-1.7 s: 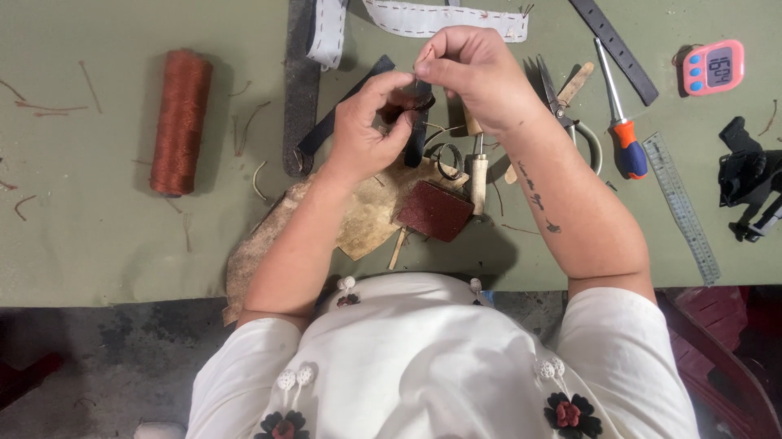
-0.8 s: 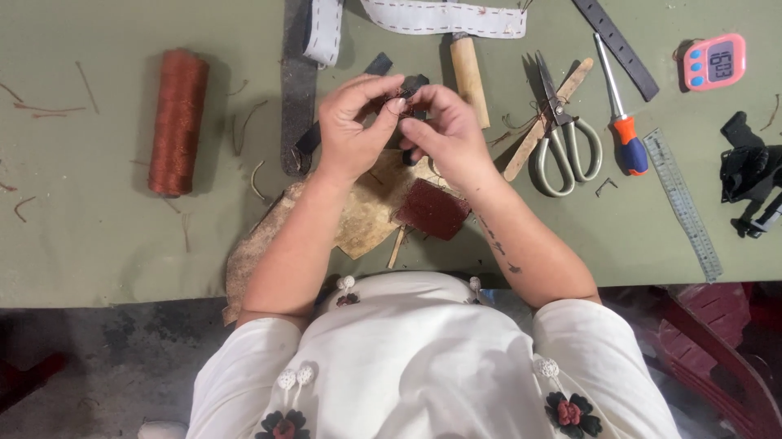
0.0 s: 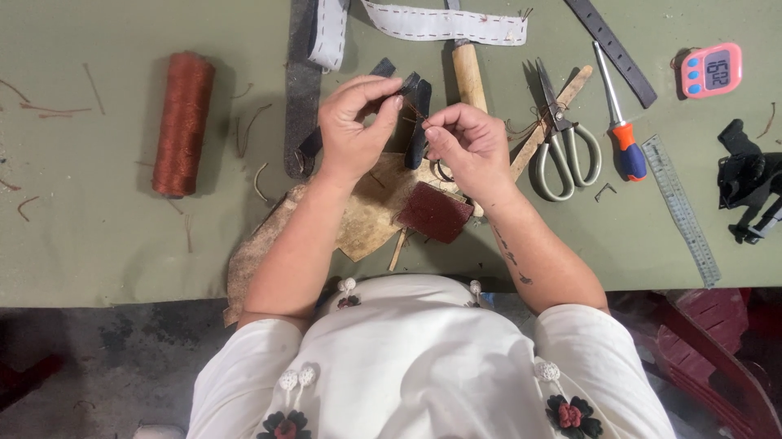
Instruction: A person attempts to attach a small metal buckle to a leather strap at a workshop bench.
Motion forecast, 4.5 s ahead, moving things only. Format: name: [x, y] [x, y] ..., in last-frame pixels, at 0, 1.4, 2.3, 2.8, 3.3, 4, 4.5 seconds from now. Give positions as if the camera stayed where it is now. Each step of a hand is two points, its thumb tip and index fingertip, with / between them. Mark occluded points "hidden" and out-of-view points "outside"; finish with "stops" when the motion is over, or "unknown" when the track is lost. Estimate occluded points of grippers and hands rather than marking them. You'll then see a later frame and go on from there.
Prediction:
small black leather loop: [408, 84] [385, 71] [407, 91] [389, 74] [408, 95] stops
short brown thread: [417, 112] [394, 112] [410, 119] [394, 111] [431, 128] [403, 110] [407, 118]
left hand: [399, 96]/[401, 84] [380, 85]/[380, 79] [391, 98]/[387, 86] [378, 88]/[378, 79] [389, 100]/[390, 95] [393, 101]/[390, 94] [393, 102]/[389, 83]
right hand: [427, 128]/[427, 128] [418, 134]/[414, 141] [436, 117]/[434, 121] [427, 162]/[422, 164] [468, 109]/[457, 112] [409, 113]/[408, 115] [416, 112]/[420, 121]

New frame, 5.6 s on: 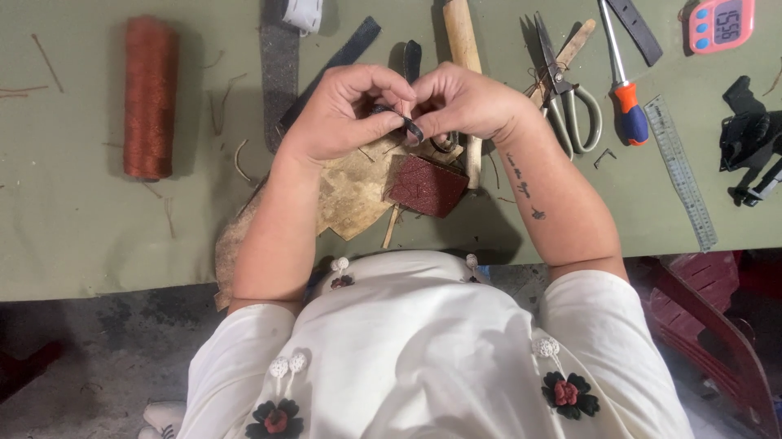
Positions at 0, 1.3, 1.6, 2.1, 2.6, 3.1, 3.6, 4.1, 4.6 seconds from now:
small black leather loop: [409, 126] [414, 105] [409, 95] [430, 129] [421, 106] [410, 134] [409, 132] [413, 126] [406, 130]
short brown thread: hidden [438, 101] [452, 100] [482, 120] [439, 102] stops
left hand: [407, 116]/[412, 99] [405, 97]/[406, 75] [399, 87]/[399, 65] [419, 122]/[433, 106] [413, 106]/[423, 87] [403, 125]/[409, 119] [402, 121]/[411, 119] [405, 118]/[422, 102] [400, 120]/[411, 120]
right hand: [408, 139]/[400, 132] [455, 102]/[457, 108] [524, 104]/[526, 107] [550, 57]/[548, 68] [560, 35]/[565, 28] [418, 126]/[406, 99] [454, 93]/[447, 95] [471, 93]/[462, 92] [473, 93]/[465, 90]

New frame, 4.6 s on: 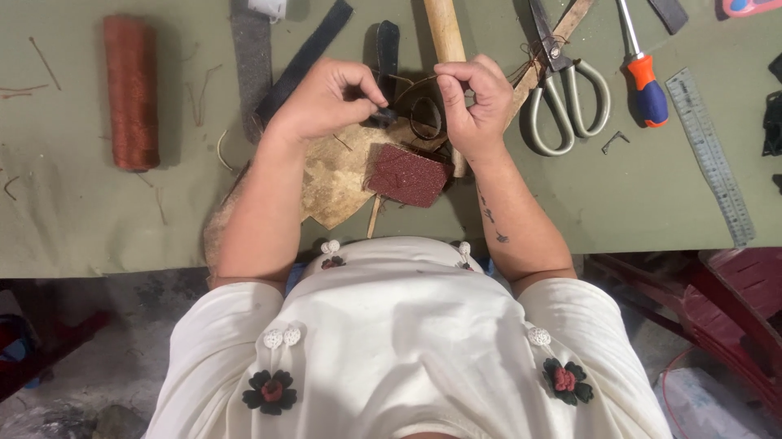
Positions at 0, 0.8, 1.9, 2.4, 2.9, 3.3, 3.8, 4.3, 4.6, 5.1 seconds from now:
small black leather loop: [381, 116] [365, 62] [329, 20] [317, 20] [330, 20] [332, 20] [345, 71] [343, 75] [341, 64] [338, 44]
metal scissors with gray handles: [560, 69] [558, 70] [418, 176] [359, 155] [387, 120] [391, 121] [374, 142] [377, 143] [380, 143] [389, 137]
short brown thread: [413, 85] [381, 43] [337, 51] hidden hidden hidden hidden hidden hidden hidden
left hand: [375, 106]/[384, 106] [349, 59]/[359, 61] [313, 33]/[319, 31] [297, 31]/[302, 31] [322, 41]/[329, 42] [326, 41]/[332, 44] [368, 76]/[375, 28] [353, 74]/[351, 86] [359, 73]/[351, 91] [384, 77]/[367, 96]
right hand: [443, 74]/[437, 71] [545, 95]/[561, 77] [461, 211]/[401, 190] [423, 168]/[338, 184] [445, 149]/[380, 158] [439, 150]/[384, 157] [405, 174]/[375, 176] [406, 176]/[374, 176] [421, 185]/[369, 160] [438, 180]/[384, 160]

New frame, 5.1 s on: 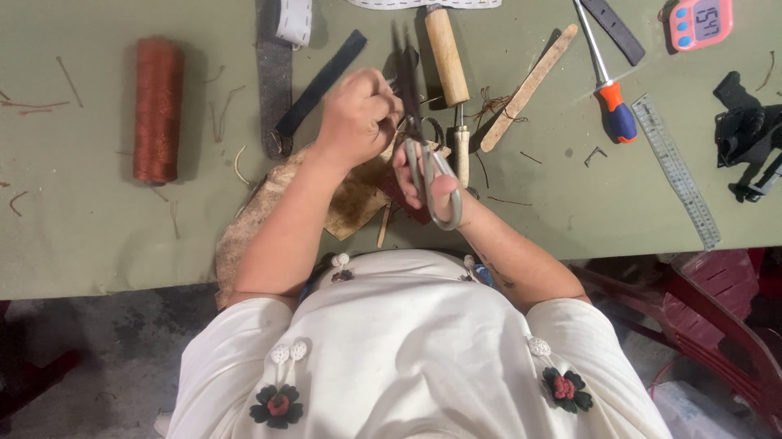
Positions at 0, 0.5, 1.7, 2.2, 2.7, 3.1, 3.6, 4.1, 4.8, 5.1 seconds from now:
small black leather loop: [358, 68] [356, 49] [386, 67] [381, 64] [386, 66] [386, 69] [378, 78] [377, 80] [390, 79] [392, 68]
metal scissors with gray handles: [418, 140] [536, 98] [550, 115] stops
left hand: [396, 98]/[381, 114] [342, 57]/[324, 19] [376, 74]/[367, 48] [375, 73]/[369, 61] [377, 77]/[373, 62] [379, 79]/[371, 55] [380, 78]/[381, 77] [378, 82]/[380, 65] [382, 77]/[392, 68] [387, 81]/[393, 66]
right hand: [456, 181]/[399, 170] [507, 123]/[527, 110] [386, 84]/[389, 83] [391, 94]/[393, 89] [392, 95]/[396, 103] [383, 92]/[391, 80] [395, 94]/[403, 98] [389, 103]/[386, 95] [397, 90]/[400, 88] [404, 84]/[409, 95]

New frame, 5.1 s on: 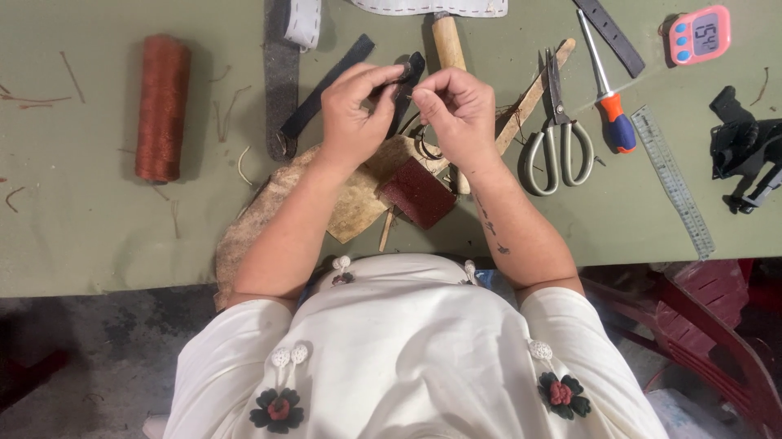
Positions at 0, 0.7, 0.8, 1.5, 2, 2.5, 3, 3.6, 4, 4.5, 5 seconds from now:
small black leather loop: [402, 73] [411, 96] [410, 95] [408, 85] [409, 83] [404, 82] [400, 81] [403, 87] [412, 93] [409, 93] [401, 89]
left hand: [396, 86]/[403, 71] [404, 103]/[415, 90] [404, 103]/[415, 91] [402, 94]/[408, 83] [402, 95]/[406, 84] [393, 86]/[392, 76] [385, 81]/[381, 73] [397, 88]/[397, 80] [406, 96]/[411, 98] [404, 96]/[413, 91] [387, 84]/[385, 76]
right hand: [414, 89]/[418, 100] [417, 73]/[424, 85] [417, 74]/[425, 87] [423, 104]/[428, 113] [448, 99]/[448, 111] [438, 92]/[442, 104] [416, 117]/[421, 124] [403, 98]/[409, 81] [418, 93]/[411, 92] [415, 99]/[415, 103] [439, 89]/[438, 90]

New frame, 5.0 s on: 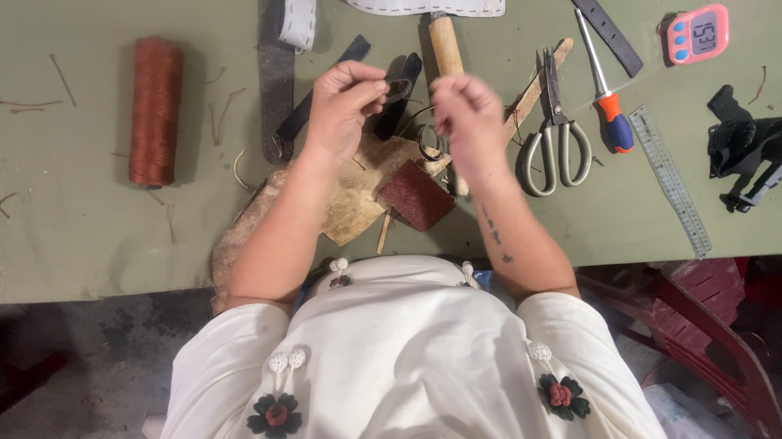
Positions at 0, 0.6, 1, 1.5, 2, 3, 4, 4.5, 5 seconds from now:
small black leather loop: [397, 90] [403, 84] [400, 85] [390, 104] [383, 116] [397, 93] [389, 91] stops
short brown thread: [422, 109] [419, 104] [417, 100] hidden hidden hidden [396, 107] [386, 105] hidden
left hand: [383, 86]/[380, 77] [392, 89]/[392, 81] [390, 89]/[392, 77] [399, 121]/[405, 118] [400, 132]/[406, 133] [393, 95]/[399, 90] [375, 82]/[376, 74] stops
right hand: [435, 91]/[434, 92] [412, 87]/[409, 91] [403, 107]/[403, 103] [405, 112]/[423, 126] [401, 120]/[406, 123] [404, 91]/[417, 96] [392, 123]/[396, 117] [385, 114]/[387, 108] [395, 99]/[393, 79]

